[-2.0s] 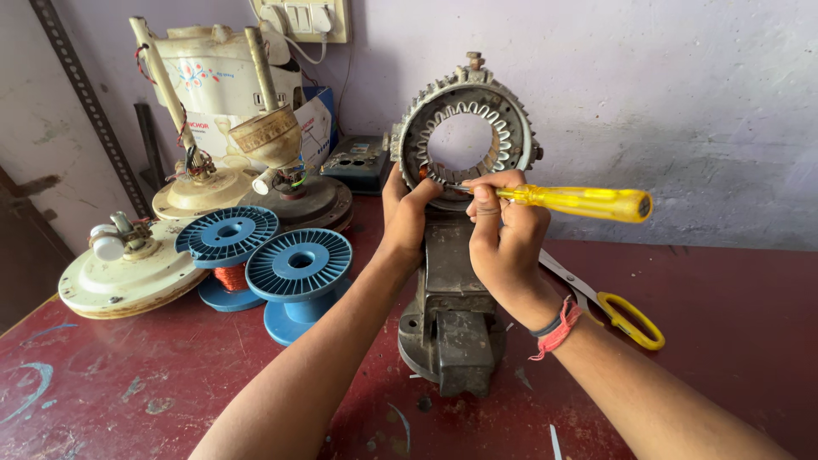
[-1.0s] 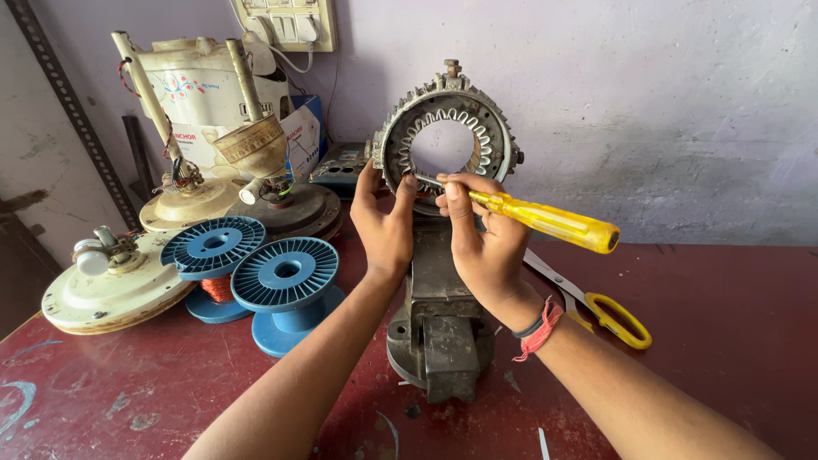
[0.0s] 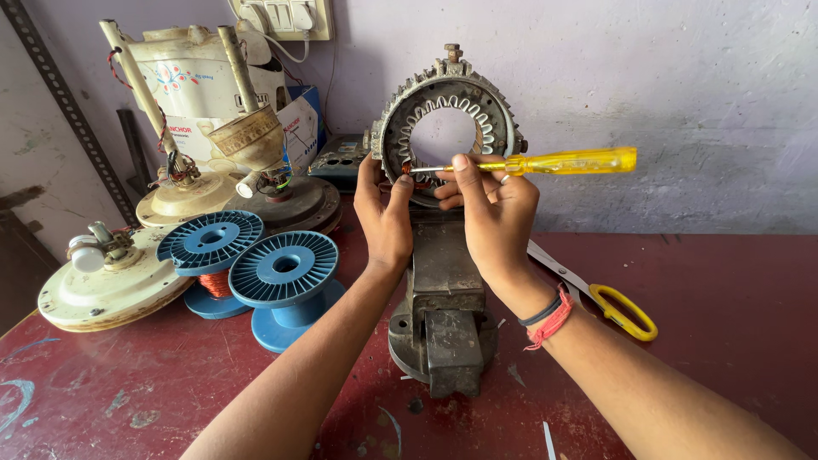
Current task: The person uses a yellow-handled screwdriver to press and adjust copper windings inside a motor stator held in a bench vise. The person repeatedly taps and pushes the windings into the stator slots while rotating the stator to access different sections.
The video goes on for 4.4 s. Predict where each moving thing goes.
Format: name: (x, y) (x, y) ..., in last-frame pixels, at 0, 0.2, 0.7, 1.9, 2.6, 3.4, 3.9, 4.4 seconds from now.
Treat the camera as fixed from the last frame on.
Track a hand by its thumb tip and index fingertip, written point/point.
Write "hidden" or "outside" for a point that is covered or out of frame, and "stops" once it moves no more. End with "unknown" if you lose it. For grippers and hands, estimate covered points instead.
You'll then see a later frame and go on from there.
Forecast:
yellow-handled screwdriver: (524, 165) (528, 159) (535, 167) (531, 158) (549, 148) (543, 172) (541, 160) (536, 161)
left hand: (405, 177)/(393, 147) (407, 174)/(395, 149) (406, 173)/(396, 152) (408, 173)/(404, 160) (409, 174)/(399, 152) (406, 169)/(376, 151) stops
right hand: (461, 161)/(453, 160) (474, 154)/(462, 160) (472, 159)/(462, 159) (477, 152)/(466, 160) (492, 151)/(481, 155) (474, 162)/(465, 161) (480, 155)/(467, 157) (472, 156)/(460, 155)

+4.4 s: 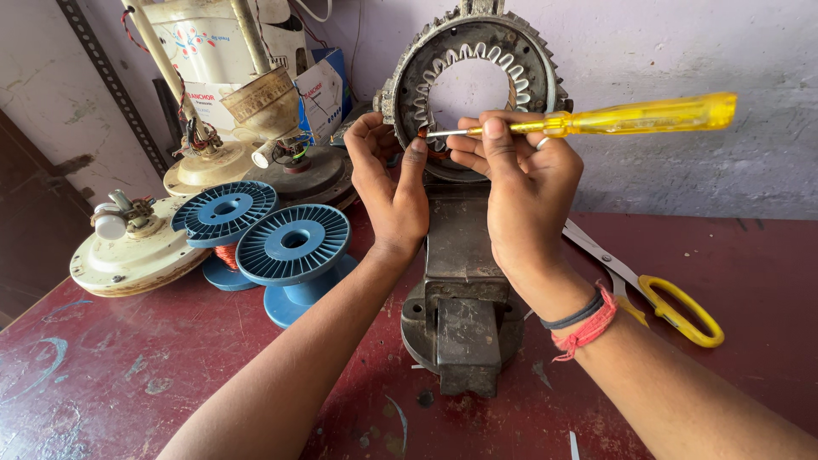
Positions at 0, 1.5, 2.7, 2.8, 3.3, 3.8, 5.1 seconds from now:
yellow-handled screwdriver: (578, 124) (488, 190) (536, 202) (553, 206) (559, 179) (573, 152) (574, 152)
right hand: (495, 118)/(482, 117) (439, 159)/(441, 143) (471, 158)/(472, 150) (477, 163)/(480, 155) (484, 152)/(486, 153) (492, 141)/(499, 144) (496, 136)/(513, 132)

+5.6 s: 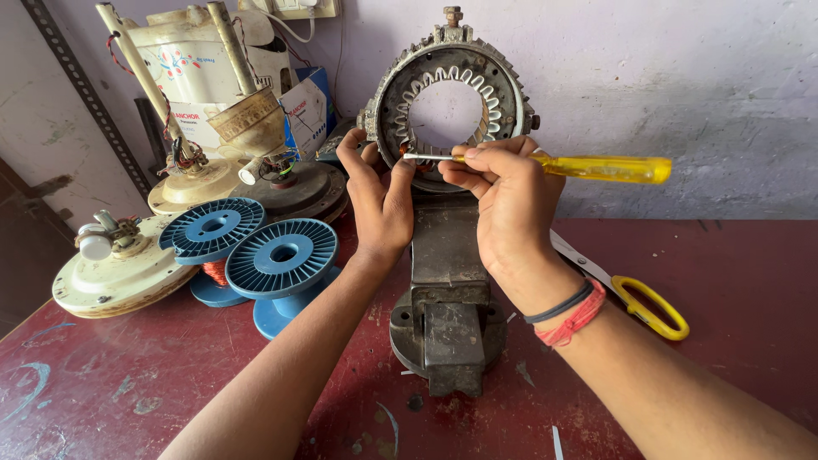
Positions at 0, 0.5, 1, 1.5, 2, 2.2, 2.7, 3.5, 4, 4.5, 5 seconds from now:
yellow-handled screwdriver: (547, 165) (545, 172) (558, 158) (553, 131) (587, 59) (569, 46) (546, 66) (573, 179) (578, 135) (574, 120) (573, 131)
left hand: (404, 157)/(369, 127) (402, 152)/(369, 125) (409, 151)/(371, 121) (417, 163)/(417, 139) (417, 164)/(416, 140) (418, 162)/(416, 133) (452, 175)/(429, 137) stops
right hand: (479, 148)/(493, 149) (477, 148)/(483, 147) (481, 133)/(491, 139) (469, 138)/(475, 134) (476, 101)/(475, 97) (468, 105)/(466, 106) (471, 125)/(482, 122) (489, 166)/(491, 166) (488, 142)/(495, 151) (487, 140)/(494, 142) (484, 145)/(497, 150)

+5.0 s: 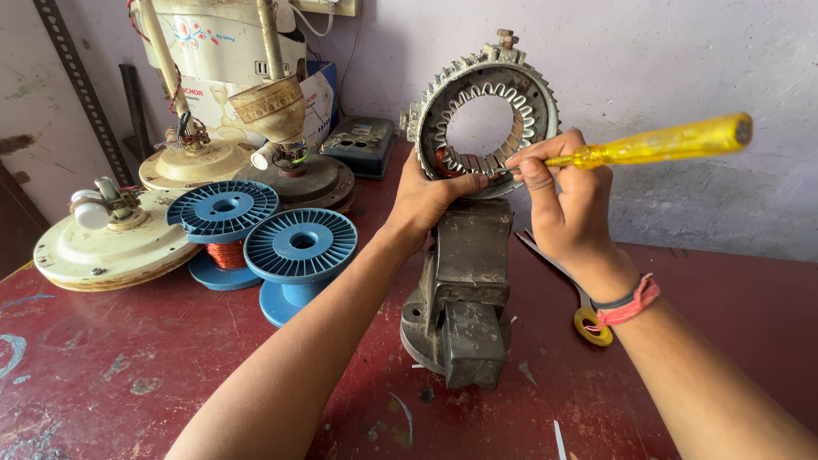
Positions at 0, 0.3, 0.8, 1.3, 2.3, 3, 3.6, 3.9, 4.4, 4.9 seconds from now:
yellow-handled screwdriver: (607, 153) (603, 220) (628, 191) (599, 212) (572, 106) (562, 82) (560, 87) (560, 85) (668, 98) (576, 106)
left hand: (486, 181)/(464, 144) (489, 184)/(469, 149) (488, 183)/(464, 144) (489, 186)/(466, 145) (489, 173)/(467, 143) (488, 181)/(467, 150) (481, 182)/(468, 153) (483, 184)/(469, 156) (463, 171)/(452, 139) (453, 169)/(447, 145)
right hand: (528, 156)/(534, 162) (526, 187)/(540, 187) (548, 175)/(554, 173) (525, 182)/(536, 182) (582, 140)/(533, 129) (509, 175)/(507, 131) (500, 178)/(503, 140) (497, 182)/(502, 143) (674, 86)/(640, 95) (518, 117)/(532, 116)

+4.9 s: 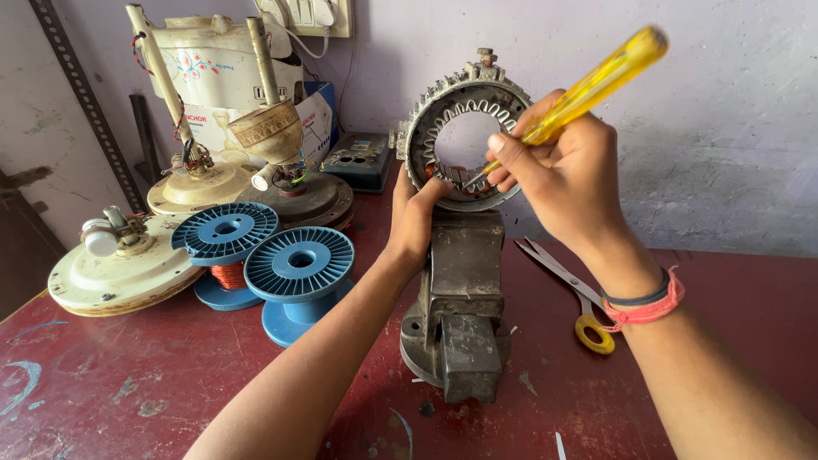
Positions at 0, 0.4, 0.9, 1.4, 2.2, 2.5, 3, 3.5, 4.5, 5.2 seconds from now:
yellow-handled screwdriver: (552, 123) (546, 143) (535, 178) (522, 249) (509, 269) (648, 147) (556, 102) (517, 109) (572, 133) (554, 131)
left hand: (443, 184)/(437, 160) (443, 183)/(439, 165) (439, 180)/(447, 167) (441, 182)/(447, 170) (447, 181)/(447, 160) (468, 190)/(447, 155) (470, 194)/(451, 159) stops
right hand: (496, 135)/(510, 133) (488, 146)/(511, 151) (484, 168)/(512, 174) (481, 207)/(502, 218) (475, 221)/(495, 235) (571, 102)/(595, 101) (500, 142)/(508, 133) (473, 152)/(491, 139) (512, 153)/(511, 164) (497, 147)/(504, 161)

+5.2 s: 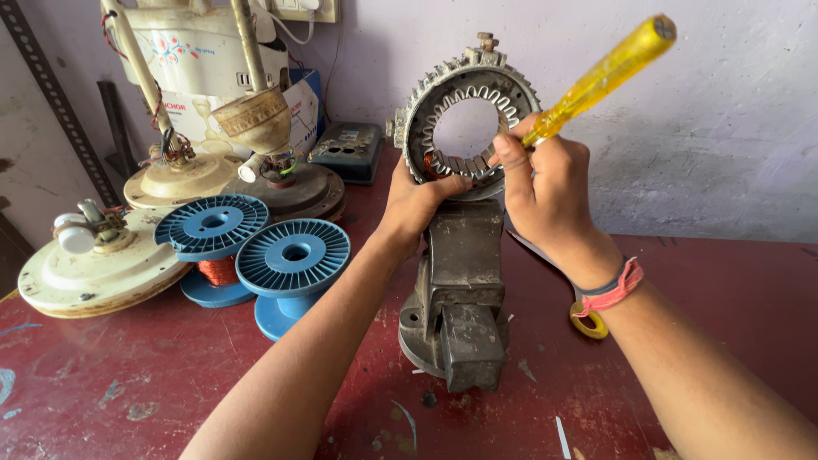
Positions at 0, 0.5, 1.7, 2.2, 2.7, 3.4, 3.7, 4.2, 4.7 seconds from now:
yellow-handled screwdriver: (557, 118) (581, 189) (588, 202) (588, 202) (630, 159) (528, 80) (534, 86) (535, 91) (542, 86)
right hand: (500, 135)/(505, 149) (517, 175)/(509, 177) (523, 181)/(520, 181) (524, 184)/(523, 178) (573, 148)/(558, 159) (507, 171)/(490, 159) (491, 177)/(486, 151) (489, 182)/(483, 165) (489, 176)/(489, 149)

